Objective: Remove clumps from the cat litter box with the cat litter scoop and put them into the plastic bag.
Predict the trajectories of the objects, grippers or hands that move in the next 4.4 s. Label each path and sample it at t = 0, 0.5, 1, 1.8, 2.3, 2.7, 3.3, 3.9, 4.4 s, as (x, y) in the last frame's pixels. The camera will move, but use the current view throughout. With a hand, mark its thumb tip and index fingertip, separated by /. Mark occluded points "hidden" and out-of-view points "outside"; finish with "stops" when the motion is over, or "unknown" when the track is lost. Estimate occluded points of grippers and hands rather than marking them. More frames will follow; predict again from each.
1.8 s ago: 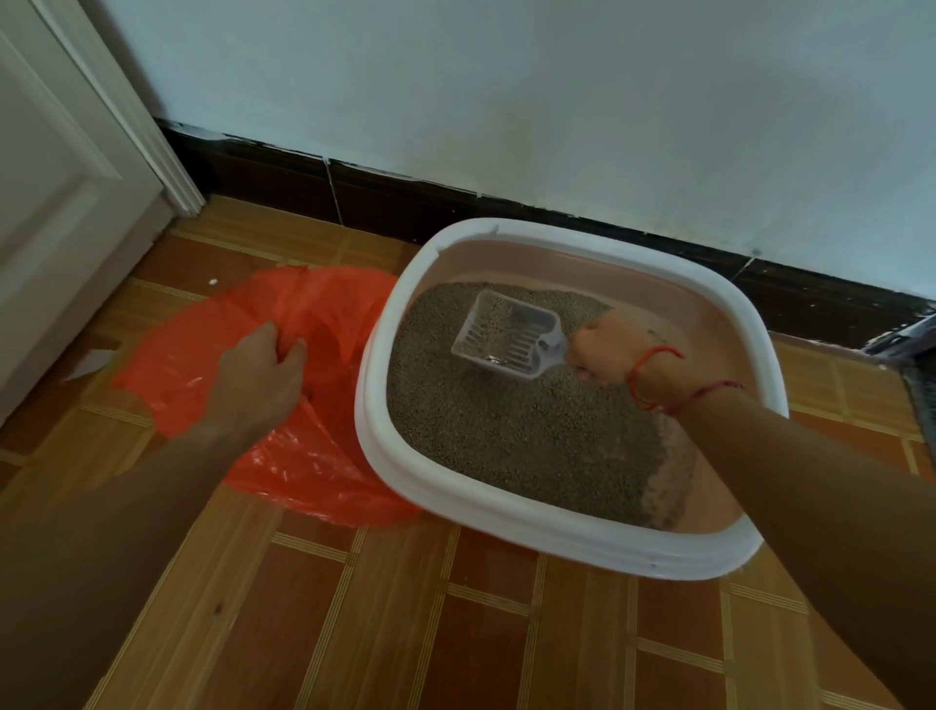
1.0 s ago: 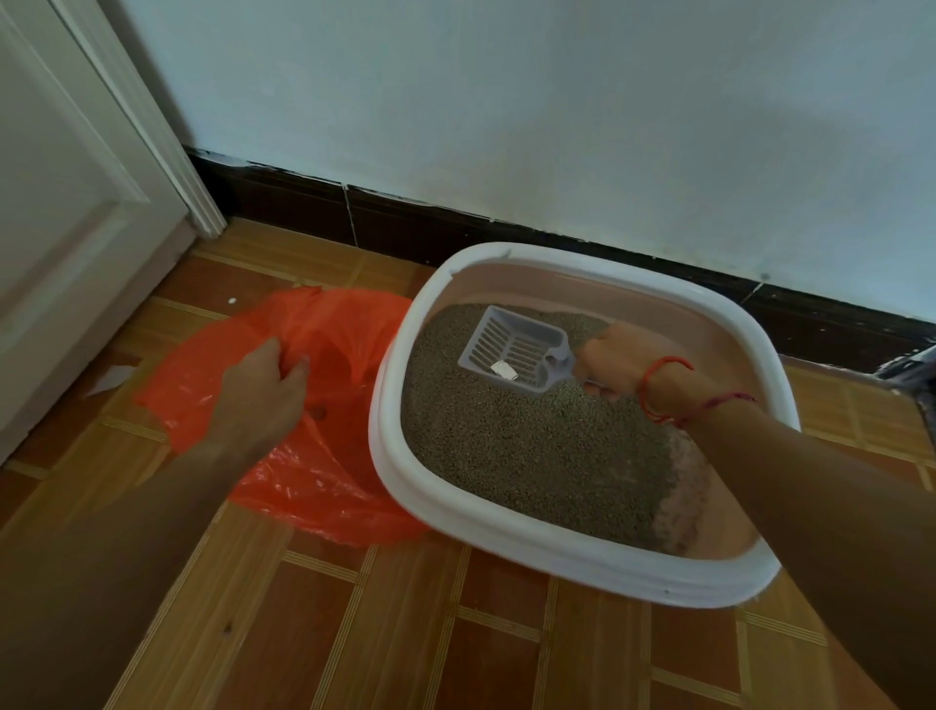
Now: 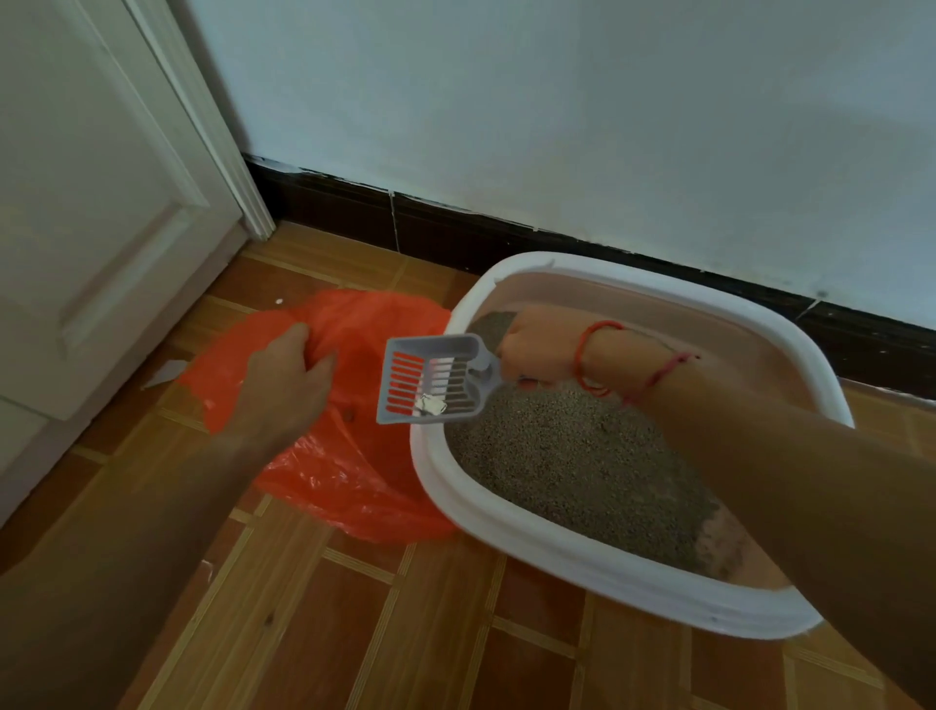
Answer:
gray slotted litter scoop: (453, 378) (377, 384) (369, 381) (542, 329) (697, 384) (688, 430) (596, 428) (605, 387) (606, 376)
red plastic bag: (339, 413) (326, 427) (328, 430) (351, 417) (369, 422) stops
small white clump: (430, 403) (378, 407) (362, 409) stops
left hand: (333, 343)/(328, 364) (327, 343)/(326, 365) (318, 349)/(321, 366) (340, 350)/(341, 372) (382, 359)/(379, 384) (379, 367)/(374, 387) (376, 365)/(372, 390) (367, 358)/(366, 383) (366, 358)/(365, 382)
right hand: (505, 362)/(518, 377) (390, 369)/(413, 367) (404, 377)/(401, 373) (577, 313)/(581, 313) (721, 377)/(747, 378) (699, 419)/(712, 410) (610, 417)/(634, 434) (644, 393)/(646, 415) (645, 388)/(654, 410)

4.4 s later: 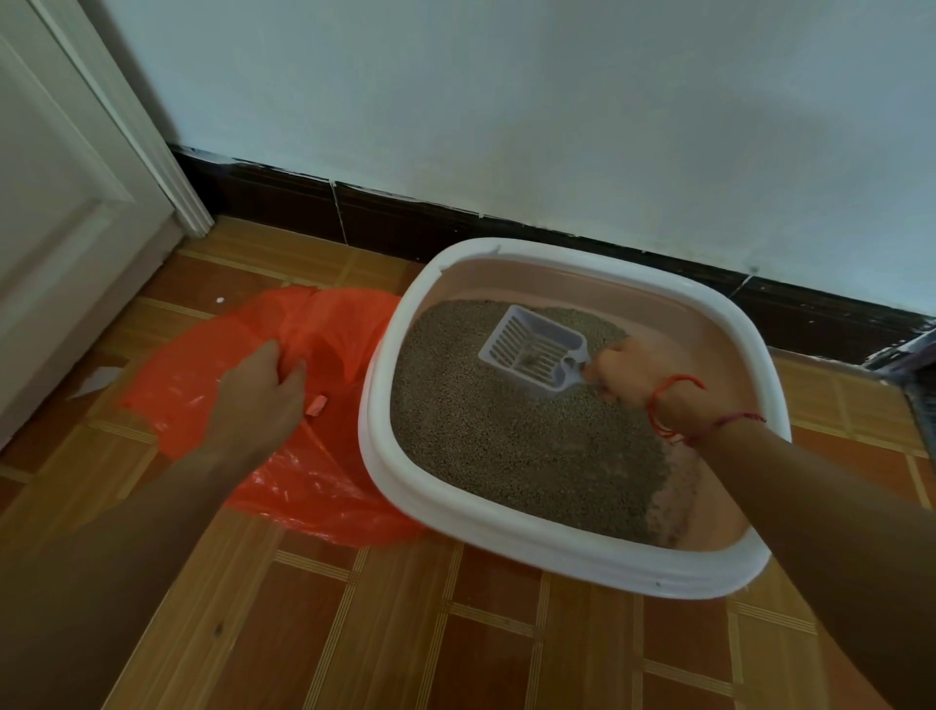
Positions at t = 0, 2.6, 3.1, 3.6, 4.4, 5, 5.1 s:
gray slotted litter scoop: (550, 357) (338, 350) (527, 305) (674, 317) (652, 376) (586, 387) (581, 385)
red plastic bag: (304, 416) (262, 415) (288, 413) (304, 410) (308, 415) stops
larger ragged white clump: (631, 377) (631, 377) (631, 377) (631, 377) (630, 368) (579, 394) (572, 394)
left hand: (302, 351)/(304, 377) (235, 330)/(249, 349) (268, 345)/(276, 372) (298, 345)/(301, 377) (307, 353)/(307, 382) stops
right hand: (587, 367)/(596, 388) (360, 341)/(390, 336) (565, 309)/(577, 320) (710, 312)/(711, 302) (661, 352)/(687, 351) (605, 366)/(625, 381) (600, 367)/(621, 383)

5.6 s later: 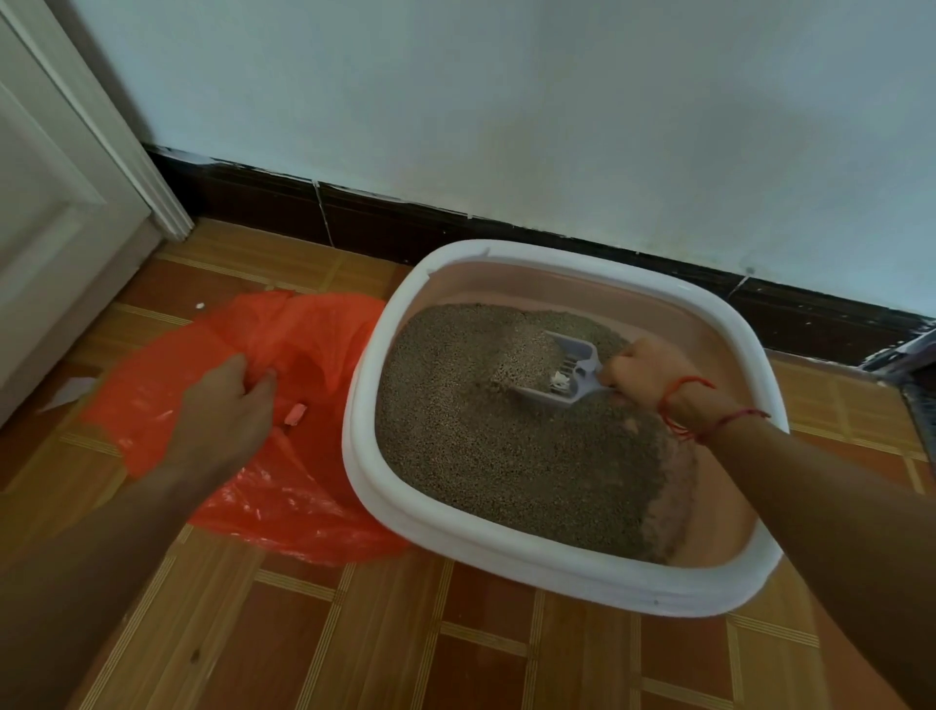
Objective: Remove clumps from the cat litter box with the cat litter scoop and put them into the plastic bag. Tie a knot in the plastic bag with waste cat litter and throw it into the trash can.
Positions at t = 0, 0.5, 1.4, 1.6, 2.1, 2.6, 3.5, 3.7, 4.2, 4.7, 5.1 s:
gray slotted litter scoop: (566, 372) (553, 366) (545, 361) (532, 360) (405, 356) (285, 406) (255, 397) (275, 385) (397, 332) (257, 307) (224, 288)
red plastic bag: (278, 427) (274, 431) (274, 433) (269, 432) (254, 434) (224, 446) (226, 453) (230, 447) (230, 447) (159, 452) (76, 472)
small white clump: (295, 414) (295, 414) (295, 414) (295, 414) (295, 414) (295, 414) (295, 414) (295, 414) (295, 414) (277, 430) (201, 473)
larger ragged white clump: (560, 381) (540, 369) (523, 358) (510, 358) (377, 357) (271, 409) (245, 462) (245, 462) (245, 462) (189, 497) (132, 513)
left hand: (271, 361)/(274, 392) (262, 365)/(264, 395) (258, 363)/(262, 390) (252, 361)/(256, 388) (234, 358)/(235, 387) (209, 356)/(215, 385) (194, 362)/(205, 393) (179, 350)/(202, 378) (190, 368)/(199, 394) outside/(26, 430) outside
right hand: (603, 372)/(611, 395) (600, 368)/(604, 386) (590, 364)/(596, 386) (574, 363)/(583, 385) (451, 342)/(457, 360) (327, 365)/(349, 375) (286, 387)/(299, 376) (309, 374)/(332, 368) (440, 322)/(444, 341) (303, 308)/(324, 341) (241, 332)/(266, 332)

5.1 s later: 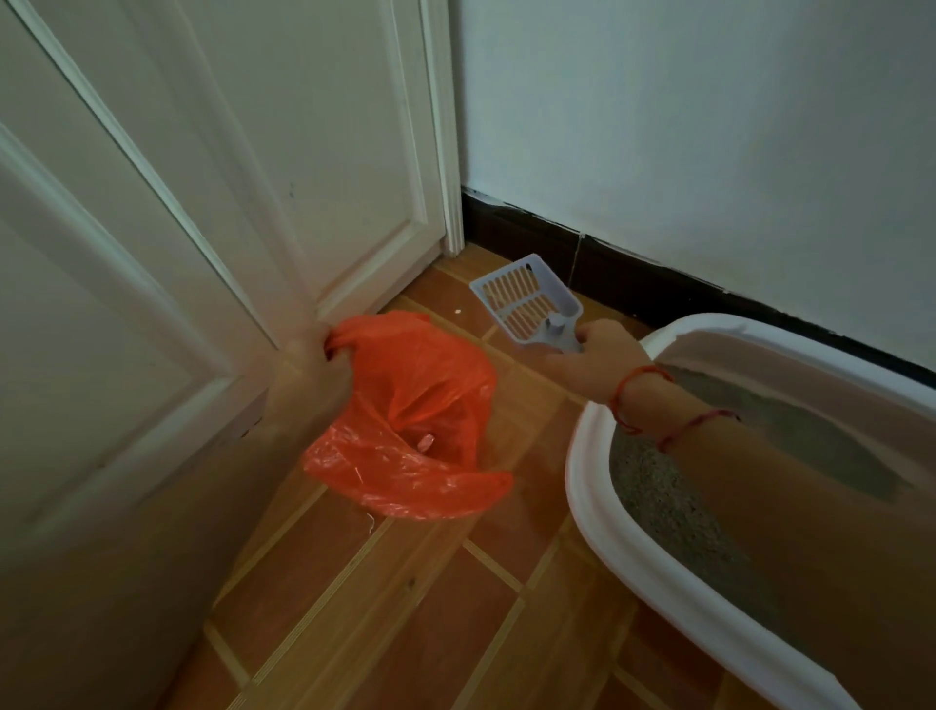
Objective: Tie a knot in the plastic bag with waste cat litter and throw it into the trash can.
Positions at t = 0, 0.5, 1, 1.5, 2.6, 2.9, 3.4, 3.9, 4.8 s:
gray slotted litter scoop: (541, 313) (500, 352) (485, 370) (480, 388) stops
red plastic bag: (409, 416) (392, 434) (385, 444) (384, 453) (381, 425) (388, 404) (420, 376) (396, 362) (416, 396)
larger ragged white clump: (440, 458) (393, 454) (386, 452) (389, 460) hidden hidden hidden hidden hidden
left hand: (338, 340)/(349, 350) (332, 356)/(339, 378) (349, 381)/(343, 401) (346, 386)/(347, 404) (479, 579)/(494, 507) (459, 520)/(443, 501) (387, 365)/(362, 330) (354, 253)/(326, 274) (454, 325)/(439, 244)
right hand: (538, 349)/(551, 354) (522, 431)/(533, 404) (495, 408)/(516, 387) (438, 435)/(390, 394) (457, 340)/(442, 333) (463, 318)/(455, 287) (465, 235)/(481, 288) (435, 287)/(414, 214) (412, 282)/(382, 240)

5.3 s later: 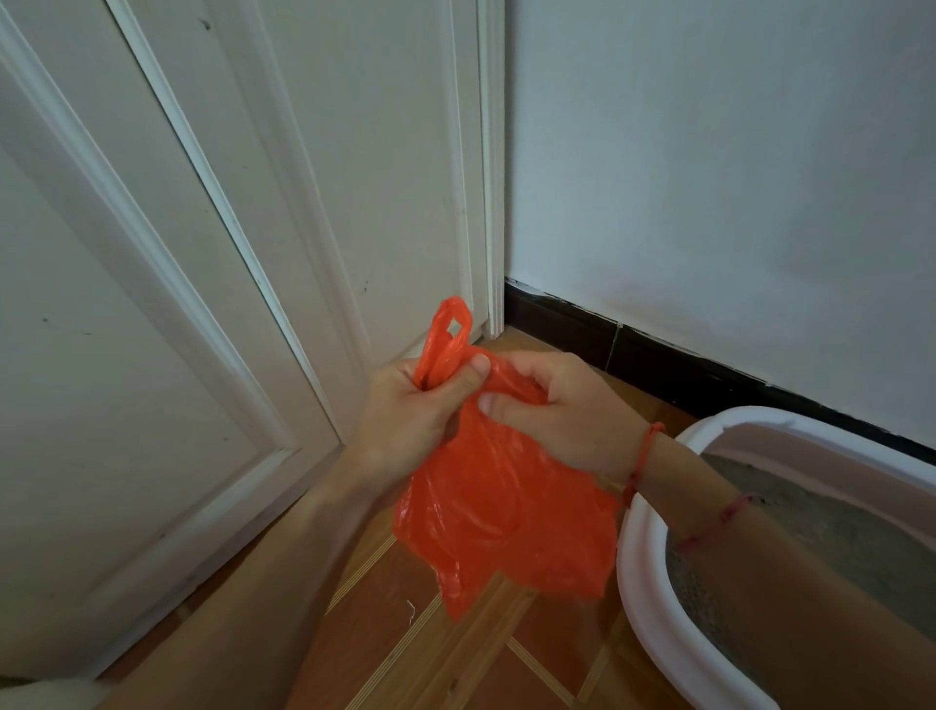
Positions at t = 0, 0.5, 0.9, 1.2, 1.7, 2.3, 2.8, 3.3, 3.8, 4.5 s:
red plastic bag: (500, 483) (499, 484) (512, 503) (502, 533) (468, 521) (470, 433) (461, 448) (463, 460) (485, 482) (510, 502)
left hand: (485, 360)/(471, 404) (486, 364)/(479, 418) (523, 440)/(518, 457) (498, 414)/(502, 431) (470, 375)/(508, 410) (415, 388)/(412, 386) (346, 409)/(350, 413) (368, 377)/(376, 383) (451, 391)/(466, 403) (513, 432)/(517, 413)
right hand: (479, 399)/(476, 384) (488, 342)/(478, 370) (517, 343)/(491, 379) (511, 360)/(489, 411) (518, 404)/(503, 389) (581, 359)/(553, 383) (613, 387)/(596, 416) (563, 410)/(566, 375) (531, 439)/(533, 381) (535, 439)/(528, 400)

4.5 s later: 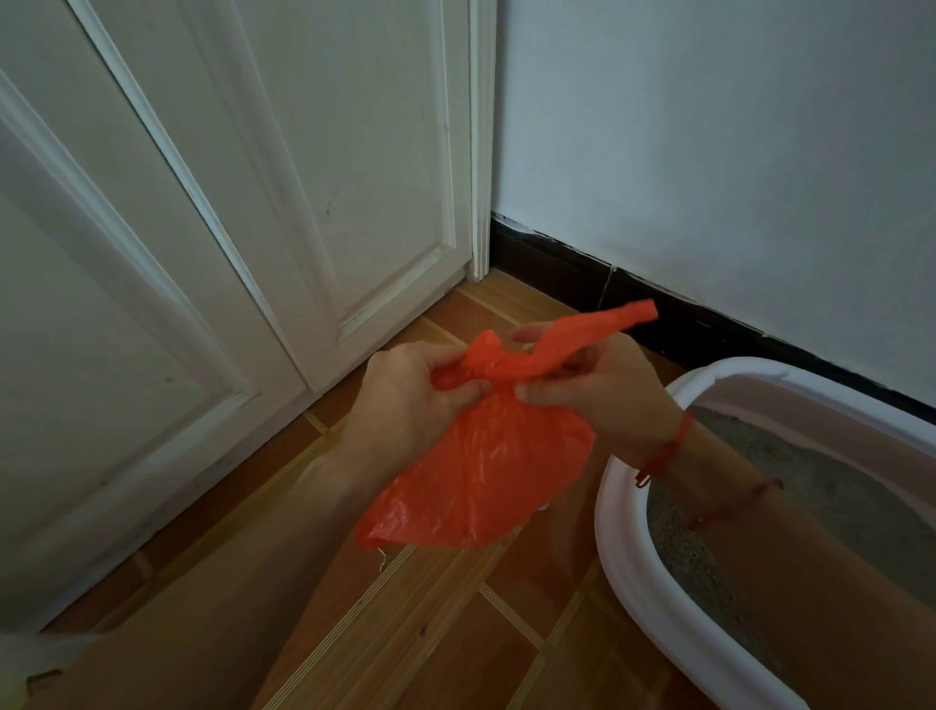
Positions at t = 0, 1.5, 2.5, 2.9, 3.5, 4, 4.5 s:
red plastic bag: (486, 454) (668, 32) hidden hidden hidden hidden hidden
left hand: (492, 378)/(497, 356) outside unknown
right hand: (516, 385)/(510, 342) outside unknown

